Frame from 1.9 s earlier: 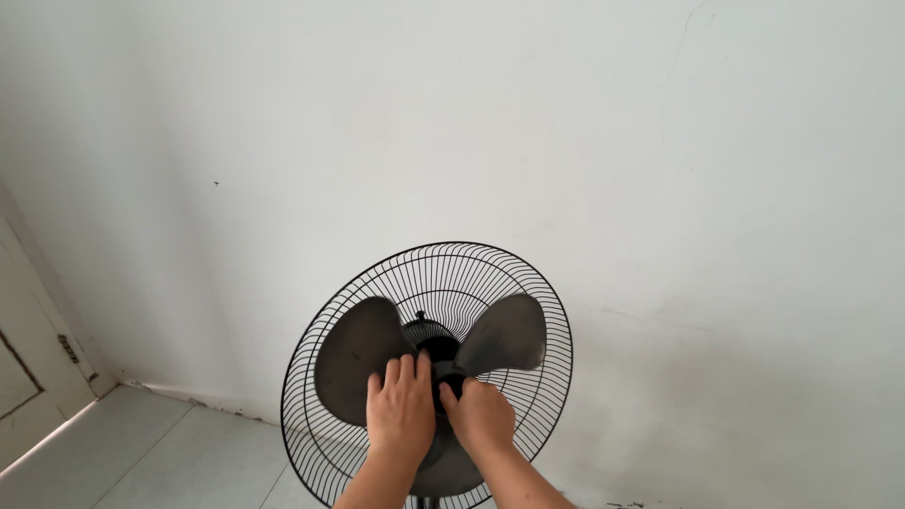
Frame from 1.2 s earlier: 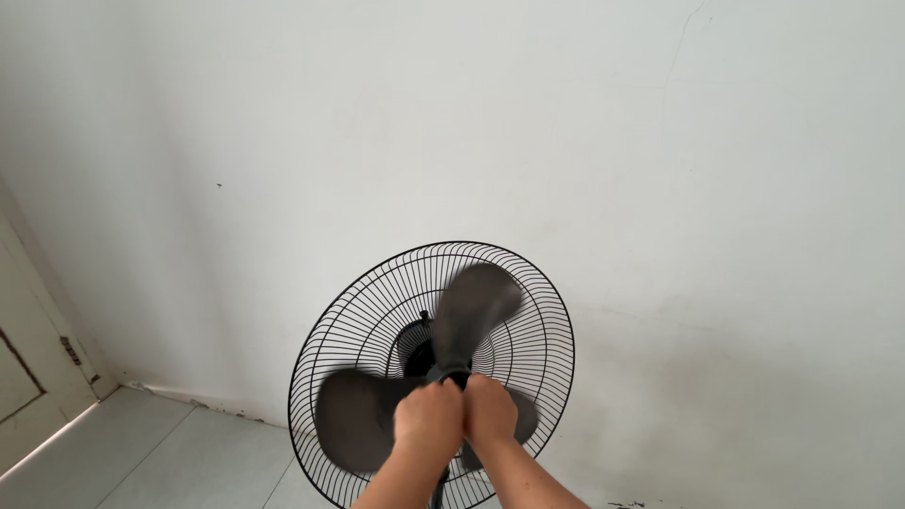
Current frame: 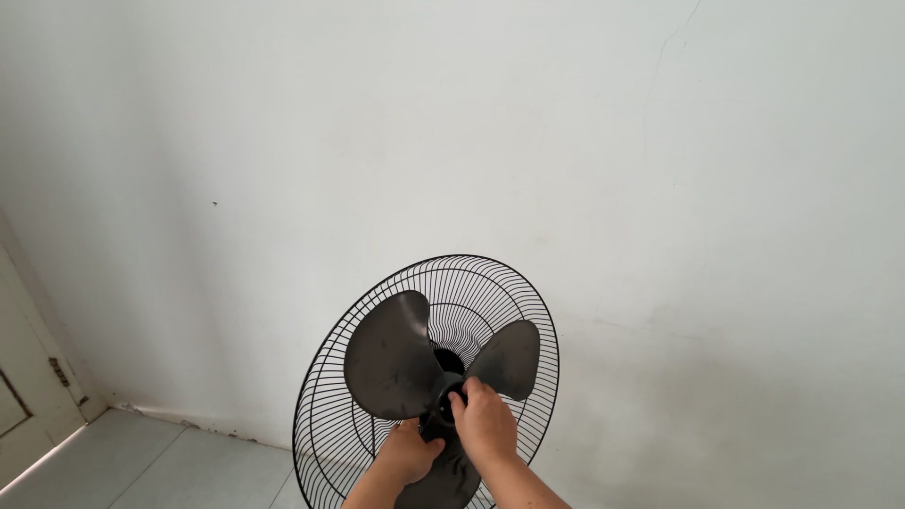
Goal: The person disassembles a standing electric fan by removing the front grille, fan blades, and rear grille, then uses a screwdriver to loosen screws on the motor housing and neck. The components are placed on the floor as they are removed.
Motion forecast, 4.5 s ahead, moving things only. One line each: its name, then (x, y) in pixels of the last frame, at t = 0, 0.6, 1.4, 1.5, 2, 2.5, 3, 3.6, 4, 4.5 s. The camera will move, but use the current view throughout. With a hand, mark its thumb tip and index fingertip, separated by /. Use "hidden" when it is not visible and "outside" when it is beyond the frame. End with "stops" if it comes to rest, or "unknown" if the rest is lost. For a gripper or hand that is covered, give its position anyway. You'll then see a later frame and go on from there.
dark three-blade fan propeller: (447, 397) (453, 401) (448, 397) (448, 399) (444, 398) (431, 404) (421, 404) (450, 412) (472, 424) (519, 422)
small black blade cap: (454, 400) (460, 399) (488, 406) (488, 407) (496, 415) (490, 408) (483, 413) (515, 420) (546, 426) (585, 422)
left hand: (440, 445)/(413, 413) (440, 411)/(426, 403) (436, 411)/(420, 408) (437, 412)/(421, 411) (436, 413)/(423, 412) (427, 412)/(416, 415) (435, 408)/(409, 397) (446, 416)/(418, 414) (455, 439)/(410, 433) (517, 404)/(513, 392)
right hand: (452, 395)/(467, 397) (452, 405)/(470, 418) (490, 412)/(478, 389) (489, 412)/(479, 390) (507, 423)/(490, 397) (504, 416)/(493, 390) (495, 423)/(485, 396) (511, 422)/(497, 404) (529, 422)/(515, 407) (557, 401)/(544, 397)

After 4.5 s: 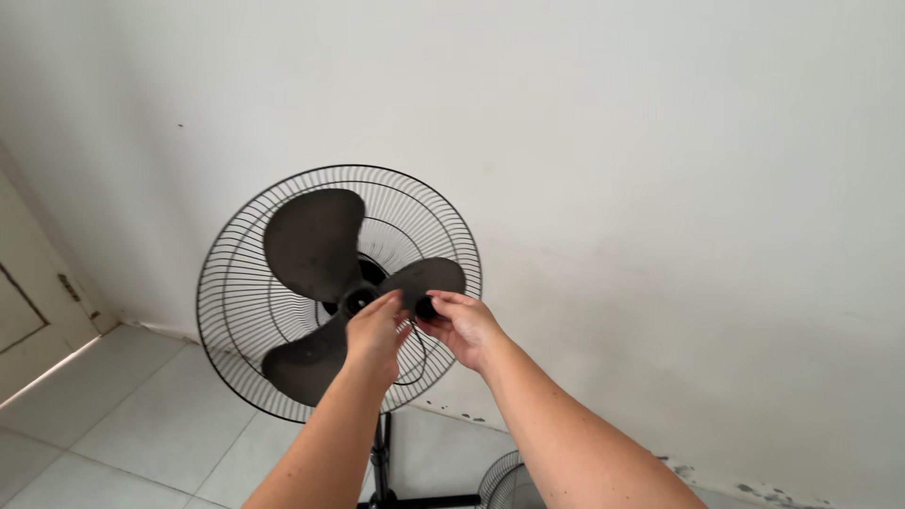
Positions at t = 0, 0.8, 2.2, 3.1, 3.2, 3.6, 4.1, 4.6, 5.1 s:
small black blade cap: (426, 307) (481, 315) (575, 444) outside outside outside stops
left hand: (396, 300)/(400, 291) (467, 309)/(476, 316) (571, 441)/(573, 439) (568, 501)/(568, 499) (567, 501)/(564, 497) (544, 450)/(545, 446) (533, 387)/(536, 380) (438, 319)/(445, 311) (317, 301)/(328, 297)
right hand: (436, 299)/(427, 295) (477, 321)/(477, 290) (587, 441)/(581, 442) (577, 507)/(576, 504) (576, 507)/(574, 504) (567, 471)/(565, 472) (563, 396)/(556, 391) (493, 319)/(482, 313) (378, 298)/(376, 291)

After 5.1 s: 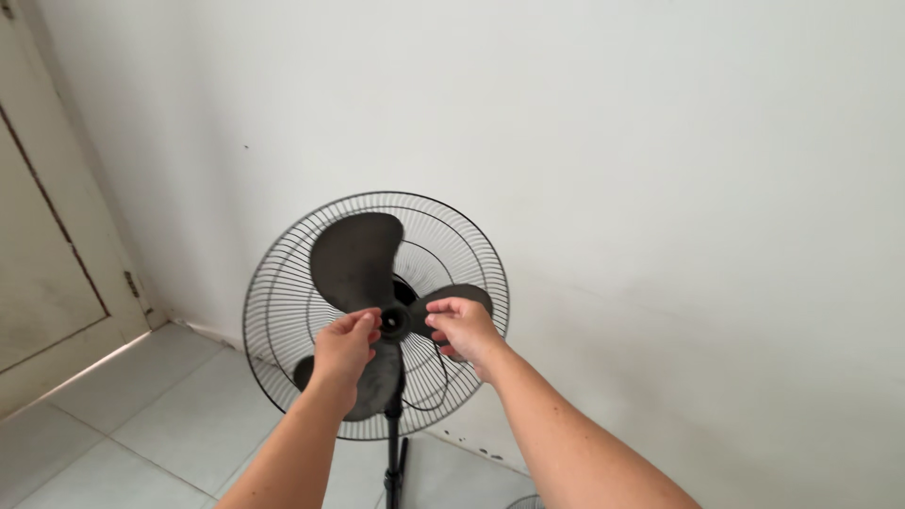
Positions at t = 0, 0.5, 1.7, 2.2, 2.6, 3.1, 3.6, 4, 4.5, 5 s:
dark three-blade fan propeller: (393, 321) (402, 334) (401, 351) (399, 352) (425, 334) (524, 357) (616, 403) (658, 420) (604, 427) (600, 462)
left hand: (369, 316)/(380, 313) (376, 349)/(366, 343) (391, 353)/(375, 349) (389, 344)/(372, 349) (417, 315)/(401, 313) (512, 344)/(494, 347) (606, 393)/(587, 392) (649, 415)/(631, 424) (613, 435)/(608, 451) (604, 470)/(594, 480)
right hand: (431, 319)/(428, 313) (414, 350)/(439, 301) (397, 349)/(412, 337) (396, 350)/(415, 339) (427, 334)/(439, 335) (534, 359)/(549, 364) (640, 407)/(654, 410) (695, 434)/(696, 403) (700, 457)/(703, 444) outside/(652, 503)

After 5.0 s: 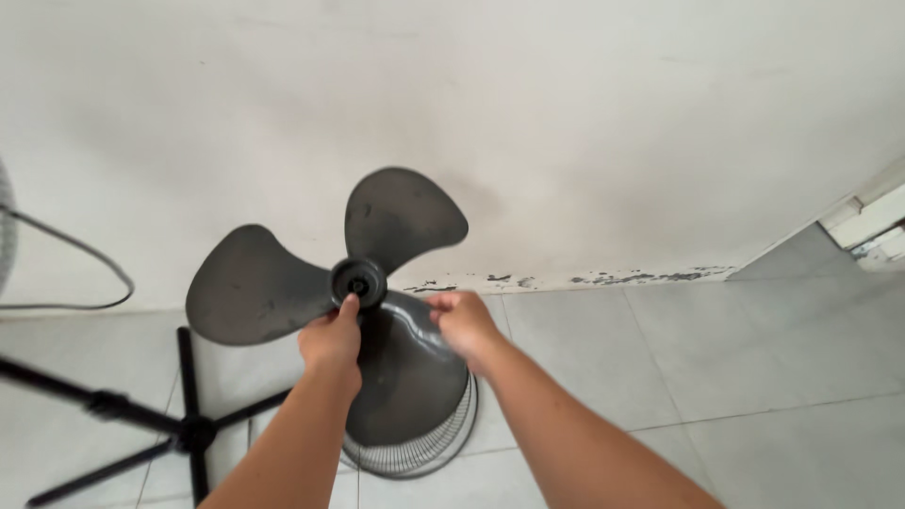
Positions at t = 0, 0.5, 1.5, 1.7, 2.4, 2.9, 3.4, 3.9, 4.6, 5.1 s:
dark three-blade fan propeller: (358, 284) (385, 322) (411, 371) (401, 385) (401, 385) (401, 385) hidden hidden hidden hidden
left hand: (351, 296)/(349, 309) (375, 341)/(377, 344) (408, 382)/(381, 376) (404, 374)/(380, 368) (333, 252)/(334, 234) outside unknown
right hand: (432, 314)/(418, 309) (433, 349)/(423, 347) (452, 392)/(443, 374) (452, 383)/(444, 364) (417, 266)/(407, 238) (298, 62)/outside unknown

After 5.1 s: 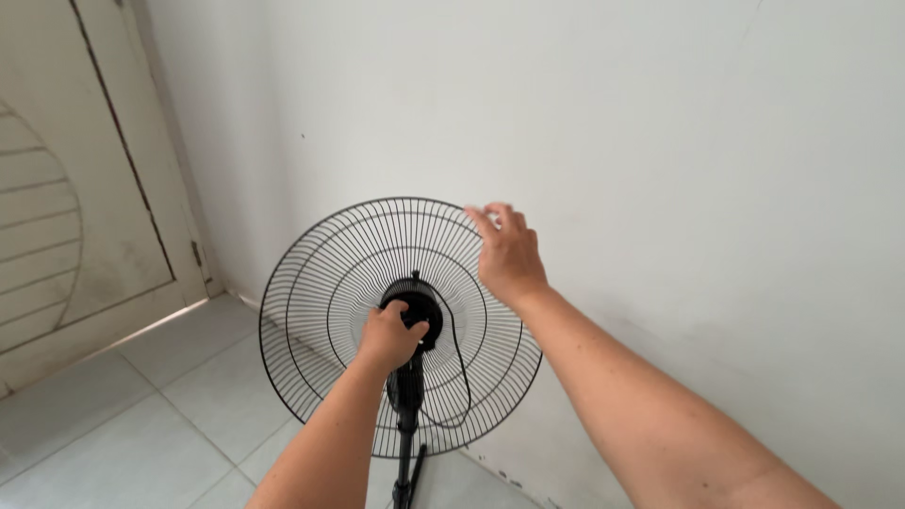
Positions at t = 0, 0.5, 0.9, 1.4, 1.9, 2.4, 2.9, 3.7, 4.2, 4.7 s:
black rear grille lock nut: (410, 318) (405, 323) (401, 328) (400, 335) stops
left hand: (424, 326)/(400, 307) (423, 338)/(398, 319) (423, 337)/(386, 332) (420, 338)/(393, 361) (421, 339)/(395, 357) (422, 343)/(382, 332) (408, 327)/(399, 359) (392, 326)/(387, 353) (395, 328)/(376, 353) (392, 336)/(380, 353)
right hand: (493, 243)/(470, 212) (503, 261)/(508, 218) (514, 281)/(494, 244) (507, 278)/(489, 254) (512, 280)/(490, 257) (512, 285)/(490, 260) (515, 286)/(491, 256) (513, 286)/(492, 260) stops

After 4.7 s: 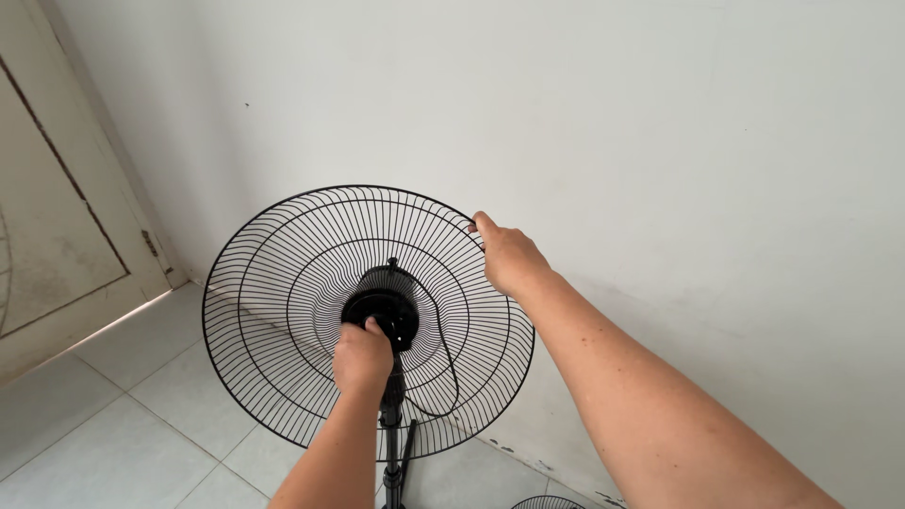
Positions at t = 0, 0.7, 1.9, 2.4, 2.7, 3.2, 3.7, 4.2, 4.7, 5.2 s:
left hand: (373, 320)/(361, 339) (370, 332)/(360, 335) (342, 403)/(332, 388) (390, 345)/(369, 311) (398, 331)/(362, 327) (407, 336)/(385, 304) (404, 337)/(372, 301) (387, 312)/(351, 324) (363, 321)/(381, 338) (397, 303)/(365, 317)

